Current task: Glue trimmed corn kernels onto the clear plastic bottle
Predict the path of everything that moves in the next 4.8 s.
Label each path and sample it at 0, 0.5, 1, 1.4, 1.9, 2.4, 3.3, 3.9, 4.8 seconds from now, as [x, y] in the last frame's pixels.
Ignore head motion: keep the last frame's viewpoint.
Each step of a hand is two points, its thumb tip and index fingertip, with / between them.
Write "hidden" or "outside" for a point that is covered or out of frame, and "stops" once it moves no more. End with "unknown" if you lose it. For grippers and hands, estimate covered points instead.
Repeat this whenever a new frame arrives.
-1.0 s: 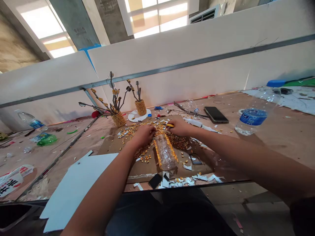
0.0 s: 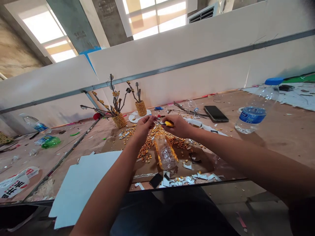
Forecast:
large white sheet: [85, 185] [96, 189] [101, 190] [104, 185] stops
left hand: [156, 115]/[157, 121] [130, 126]/[128, 128] [129, 124]/[135, 128] [162, 124]/[160, 125] [161, 129]/[162, 128] [162, 123]/[161, 124] [159, 122]/[157, 123] [160, 123]/[157, 127] [160, 124]/[158, 127]
right hand: [163, 127]/[163, 126] [164, 127]/[165, 127] [164, 127]/[167, 128] [161, 126]/[163, 127] [162, 127]/[166, 129] [162, 123]/[164, 125] [159, 126]/[169, 128] stops

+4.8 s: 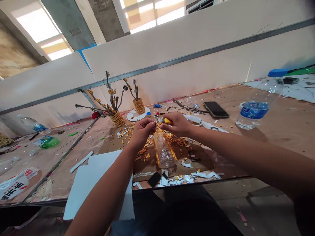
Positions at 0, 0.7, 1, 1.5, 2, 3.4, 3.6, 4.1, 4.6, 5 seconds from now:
yellow utility knife: [167, 121] [166, 123] [165, 123] [169, 114] [166, 123] [167, 133] [167, 132] [166, 133] [165, 133] [169, 115]
left hand: [157, 123]/[155, 126] [157, 123]/[155, 124] [157, 123]/[154, 124] [153, 121]/[151, 124] [159, 124]/[157, 127] [162, 137]/[161, 135] [163, 137]/[161, 135] [164, 138]/[161, 136] [165, 138]/[161, 136] [147, 126]/[147, 126]
right hand: [157, 127]/[169, 126] [156, 126]/[168, 127] [156, 126]/[167, 129] [160, 113]/[171, 121] [156, 127]/[159, 127] [166, 147]/[166, 144] [166, 145]/[167, 143] [165, 143]/[166, 140] [165, 144]/[165, 139] [161, 119]/[166, 121]

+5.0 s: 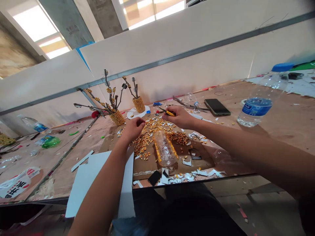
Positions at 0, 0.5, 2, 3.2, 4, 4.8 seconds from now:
yellow utility knife: [169, 113] [167, 117] [166, 118] [164, 122] stops
left hand: [146, 124]/[146, 124] [143, 134]/[144, 135] [147, 132]/[143, 132] [153, 121]/[152, 123] [161, 128]/[157, 129] [156, 123]/[154, 124]
right hand: [161, 118]/[166, 119] [161, 121]/[166, 122] [160, 123]/[166, 124] [156, 124]/[166, 126] [159, 127]/[160, 127] [156, 124]/[168, 127]

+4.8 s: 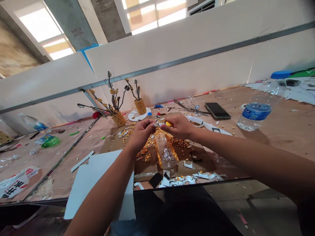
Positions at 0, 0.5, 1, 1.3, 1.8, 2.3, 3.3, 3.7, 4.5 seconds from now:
yellow utility knife: [167, 124] [167, 124] [168, 123] [174, 113] [169, 122] [167, 127] [166, 133] [165, 136] [164, 137]
left hand: [158, 124]/[156, 126] [159, 125]/[157, 126] [156, 124]/[155, 126] [154, 123]/[154, 126] [163, 127]/[160, 129] [162, 126]/[160, 129] [157, 141]/[152, 142] stops
right hand: [158, 126]/[170, 129] [158, 127]/[171, 129] [159, 124]/[171, 127] [165, 112]/[175, 118] [160, 125]/[162, 126] [167, 128]/[159, 128] [165, 143]/[166, 142] [165, 146]/[166, 144] [163, 147]/[164, 143]

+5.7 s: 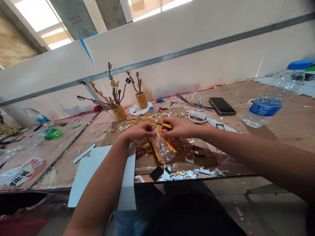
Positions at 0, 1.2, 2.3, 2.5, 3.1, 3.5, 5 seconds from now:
yellow utility knife: [166, 126] [167, 122] [169, 116] [169, 116] [169, 116] [169, 120] [169, 120]
left hand: [159, 137]/[154, 136] [159, 135]/[156, 134] [139, 132]/[142, 132] [139, 132]/[141, 131] [143, 133]/[144, 133] [157, 125]/[156, 126] [158, 119]/[157, 120]
right hand: [162, 136]/[165, 130] [163, 132]/[161, 126] [166, 123]/[165, 122] [166, 123]/[165, 122] [166, 122]/[164, 123] [161, 125]/[162, 124] [160, 120]/[173, 125]

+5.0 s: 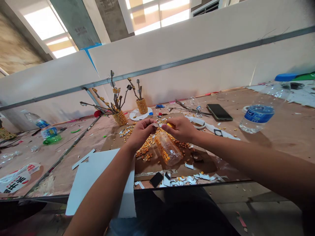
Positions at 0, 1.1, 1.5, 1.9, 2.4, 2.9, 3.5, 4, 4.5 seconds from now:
yellow utility knife: [169, 125] [171, 125] [174, 119] [173, 132] [171, 134] [169, 133] [170, 124] [175, 124] [175, 131]
left hand: [158, 125]/[157, 126] [164, 128]/[161, 130] [167, 135]/[162, 135] [162, 138]/[159, 137] [162, 138]/[159, 137] [162, 138]/[159, 136] [165, 137]/[161, 136] [151, 131]/[150, 131] [148, 130]/[149, 131]
right hand: [161, 126]/[173, 130] [162, 129]/[162, 129] [166, 126]/[169, 127] [170, 145]/[175, 143] [170, 146]/[173, 145] [171, 145]/[172, 142] [165, 130]/[168, 129] [175, 132]/[179, 130] [179, 137]/[181, 135]

